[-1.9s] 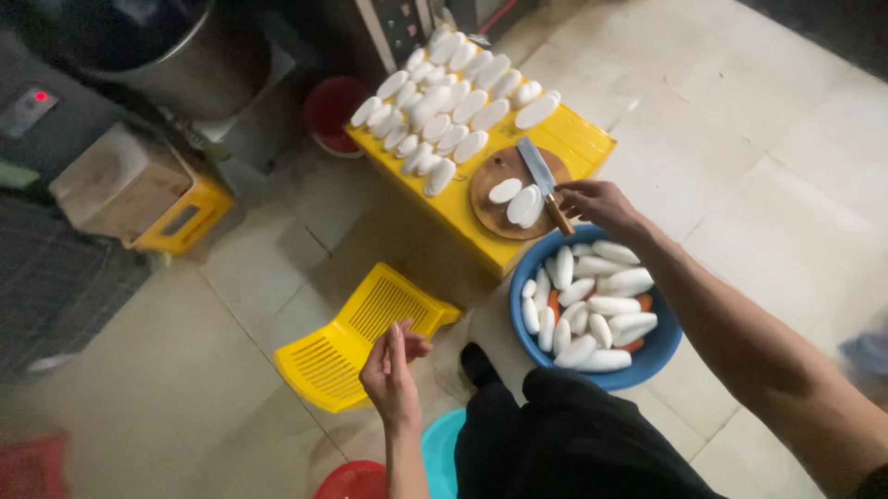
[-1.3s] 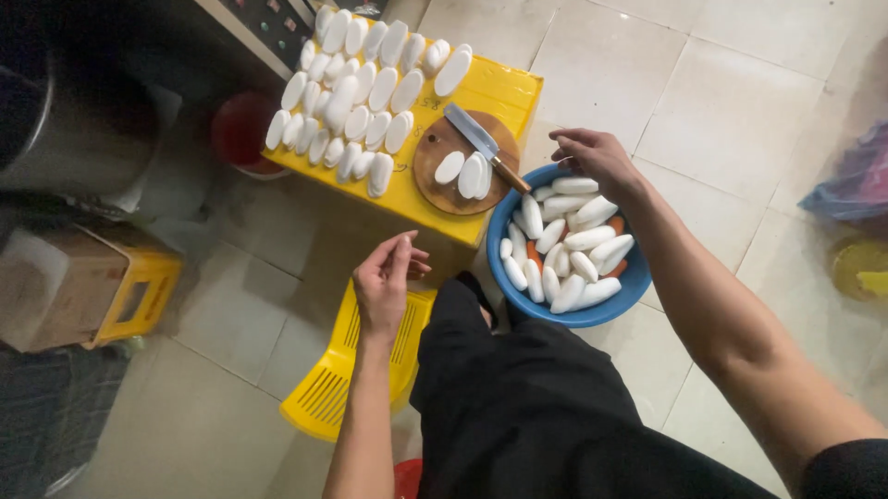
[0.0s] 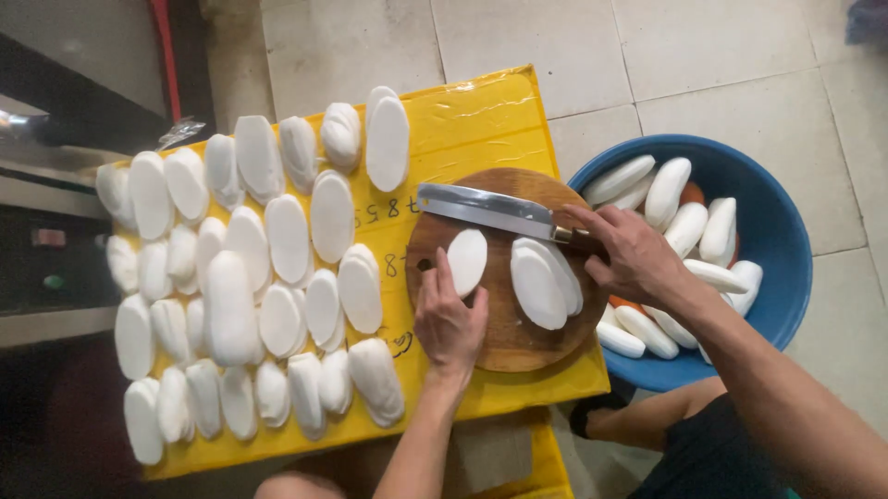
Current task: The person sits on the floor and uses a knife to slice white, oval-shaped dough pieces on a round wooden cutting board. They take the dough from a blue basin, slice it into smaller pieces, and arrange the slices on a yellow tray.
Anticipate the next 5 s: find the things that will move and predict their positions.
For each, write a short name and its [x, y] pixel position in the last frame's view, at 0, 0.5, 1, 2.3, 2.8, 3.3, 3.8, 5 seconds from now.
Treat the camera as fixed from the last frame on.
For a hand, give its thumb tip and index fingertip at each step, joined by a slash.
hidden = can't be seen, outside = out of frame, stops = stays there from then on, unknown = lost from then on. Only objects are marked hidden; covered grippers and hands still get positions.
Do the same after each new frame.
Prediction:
cleaver with wooden handle: [511, 218] [619, 307] [586, 377] [670, 246] [671, 235] [612, 291] [523, 362] [574, 354]
stack of white oval slices: [545, 283] [545, 283] [541, 273] [428, 119] [427, 121] [424, 130] stops
short white oval piece: [466, 262] [466, 268] [466, 268] [466, 268] [466, 268] [491, 283] [504, 319] [526, 275]
left hand: [475, 289]/[439, 252] [507, 324]/[475, 302] [574, 291]/[517, 253] [450, 142]/[425, 97] [465, 143]/[435, 127] [497, 305]/[480, 292] [506, 339]/[497, 311] [496, 307]/[492, 288]
right hand: [591, 261]/[565, 205] [642, 344]/[638, 310] [588, 385]/[586, 351] [658, 279]/[664, 233] [664, 276]/[671, 227] [602, 335]/[614, 309] [529, 403]/[533, 356] [581, 390]/[580, 355]

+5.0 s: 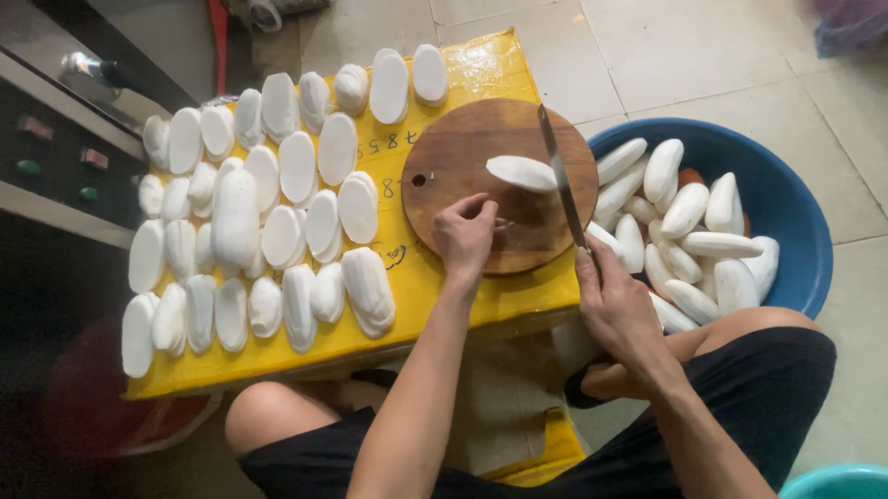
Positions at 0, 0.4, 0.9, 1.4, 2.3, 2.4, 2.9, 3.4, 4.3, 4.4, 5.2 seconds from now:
cleaver with wooden handle: [568, 201] [580, 198] [573, 215] [512, 204] [532, 207] [531, 204] [525, 207] [518, 202] [553, 202] [550, 202] [545, 197]
short white oval piece: [523, 173] [518, 170] [501, 200] [487, 207] [497, 199] [497, 198] [497, 199] [493, 195] [514, 178] stops
left hand: [495, 206]/[491, 195] [527, 173]/[507, 177] [478, 211]/[501, 190] [501, 232]/[485, 204] [492, 224]/[492, 185] [492, 225]/[494, 184] [489, 226]/[491, 187] [493, 223]/[492, 186] [513, 193]/[516, 183] [507, 191]/[516, 183] [513, 197]/[520, 186]
right hand: [581, 252]/[580, 235] [599, 252]/[594, 236] [593, 271]/[586, 251] [532, 249]/[524, 234] [560, 255]/[548, 242] [559, 252]/[546, 239] [553, 254]/[542, 242] [545, 246]/[532, 239] [575, 253]/[568, 241] [571, 253]/[563, 242] [566, 240]/[558, 231]

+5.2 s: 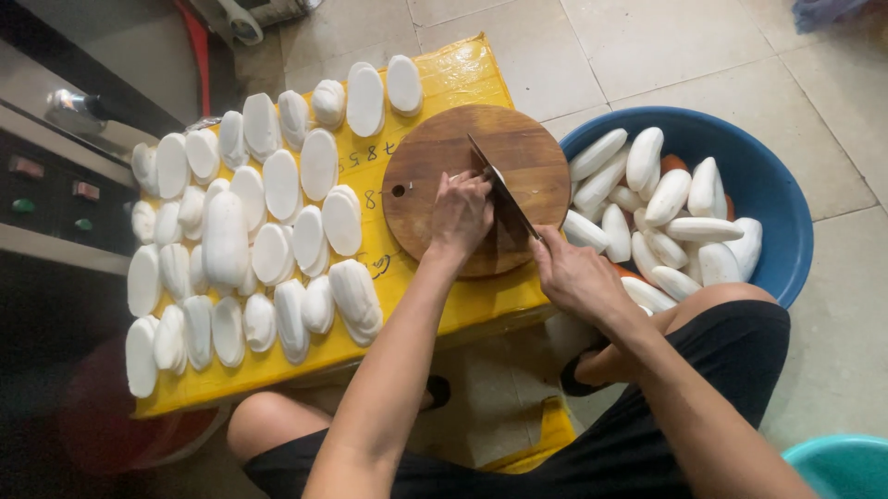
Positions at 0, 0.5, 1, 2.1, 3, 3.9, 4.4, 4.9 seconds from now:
cleaver with wooden handle: [513, 204] [512, 227] [559, 214] [489, 228] [471, 209] [484, 224] [474, 213] [478, 212]
short white oval piece: [491, 180] [475, 210] [471, 200] [466, 201] stops
left hand: [490, 201]/[496, 189] [461, 208]/[473, 181] [477, 219]/[452, 204] [471, 214]/[450, 199] [474, 214]/[454, 197] [472, 215]/[451, 199] [469, 219]/[452, 202] [476, 220]/[455, 201]
right hand: [535, 245]/[530, 234] [534, 268]/[528, 257] [572, 262]/[571, 248] [508, 271]/[504, 255] [500, 262]/[497, 245] [510, 278]/[510, 262] [497, 257]/[497, 251] [503, 262]/[502, 252]

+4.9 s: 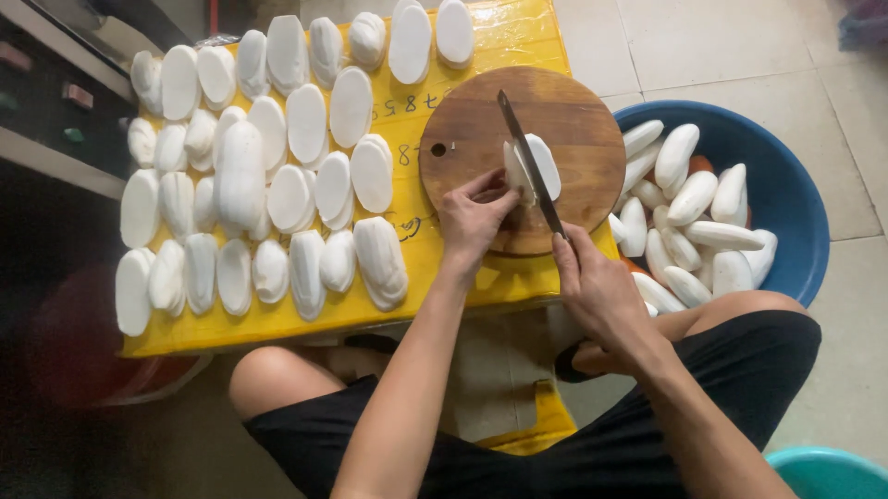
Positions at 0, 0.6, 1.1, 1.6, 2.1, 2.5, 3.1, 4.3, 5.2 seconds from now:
cleaver with wooden handle: [538, 183] [530, 185] [541, 208] [533, 196] [537, 189] [594, 236] [574, 238] [488, 184] [567, 201]
short white oval piece: [516, 172] [515, 171] [516, 170] [520, 172] [530, 170] [536, 171] [538, 164] [393, 100] [394, 106]
long white oval piece: [240, 176] [240, 176] [240, 176] [240, 176] [240, 176] [240, 176] [240, 176] [240, 176] [432, 166]
left hand: [527, 191]/[504, 167] [523, 188]/[501, 168] [522, 190]/[501, 168] [523, 189]/[502, 168] [524, 195]/[506, 173] [532, 186]/[512, 163] [568, 177]/[529, 153] [413, 111]/[381, 87] [414, 196]/[439, 139]
right hand: [560, 240]/[554, 229] [555, 245]/[549, 230] [565, 267]/[560, 250] [554, 251]/[549, 237] [563, 234]/[552, 228] [614, 276]/[594, 262] [595, 285]/[568, 285] [517, 203]/[508, 239] [591, 224]/[588, 288]

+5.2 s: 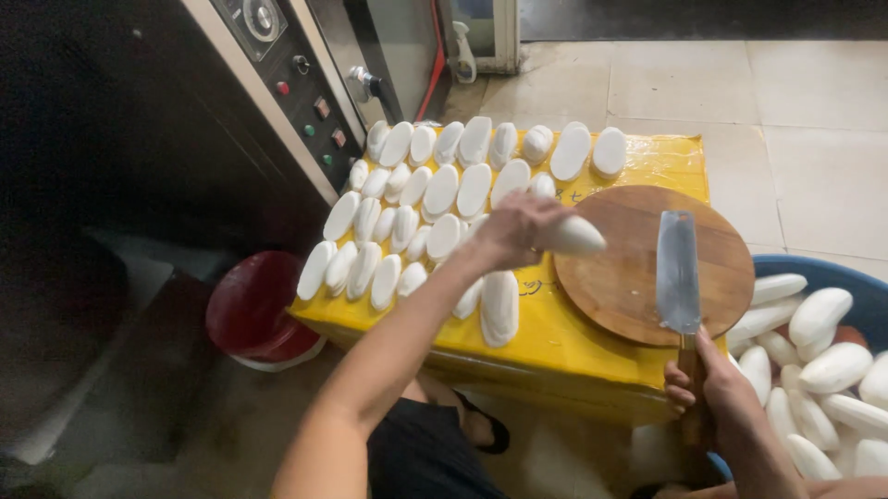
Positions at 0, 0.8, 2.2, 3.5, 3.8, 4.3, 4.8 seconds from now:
cleaver with wooden handle: [680, 295] [672, 297] [670, 274] [666, 262] [669, 264] [660, 273] [657, 273]
long white oval piece: [566, 233] [646, 275] [641, 268] [642, 265] stops
left hand: [542, 254]/[577, 214] [666, 271]/[649, 235] [645, 266]/[647, 236] stops
right hand: [699, 322]/[685, 381] [675, 340]/[675, 336] [678, 326]/[669, 314] [683, 315]/[670, 306] [681, 316]/[671, 308] [673, 326]/[664, 314] [668, 316]/[658, 310]

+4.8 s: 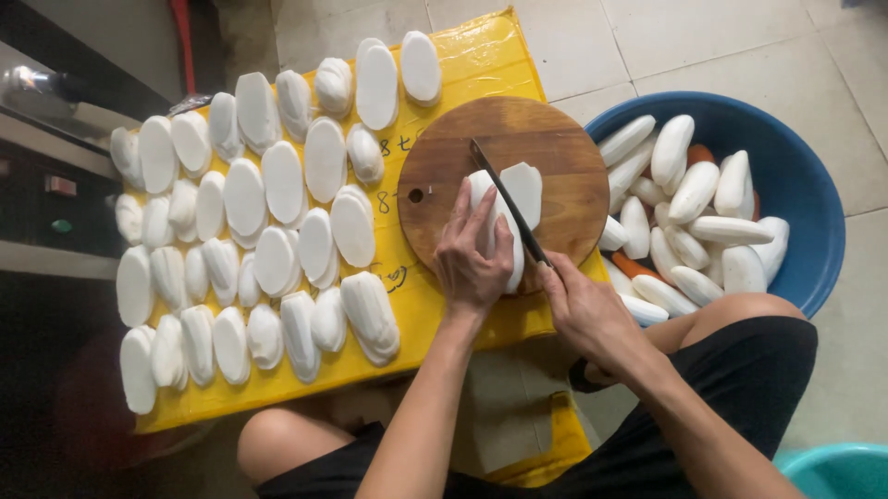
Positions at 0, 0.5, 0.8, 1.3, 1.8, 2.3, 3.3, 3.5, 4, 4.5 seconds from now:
cleaver with wooden handle: [519, 220] [516, 219] [530, 240] [515, 216] [521, 231] [514, 220] [520, 234] [531, 246] [516, 227] [516, 224]
right hand: [543, 272]/[534, 258] [549, 280]/[537, 260] [562, 307]/[551, 286] [541, 271]/[532, 258] [547, 289]/[538, 269] [539, 270]/[529, 257] [552, 294]/[542, 272] [567, 311]/[557, 287] [546, 285]/[537, 268] [545, 274]/[535, 259]

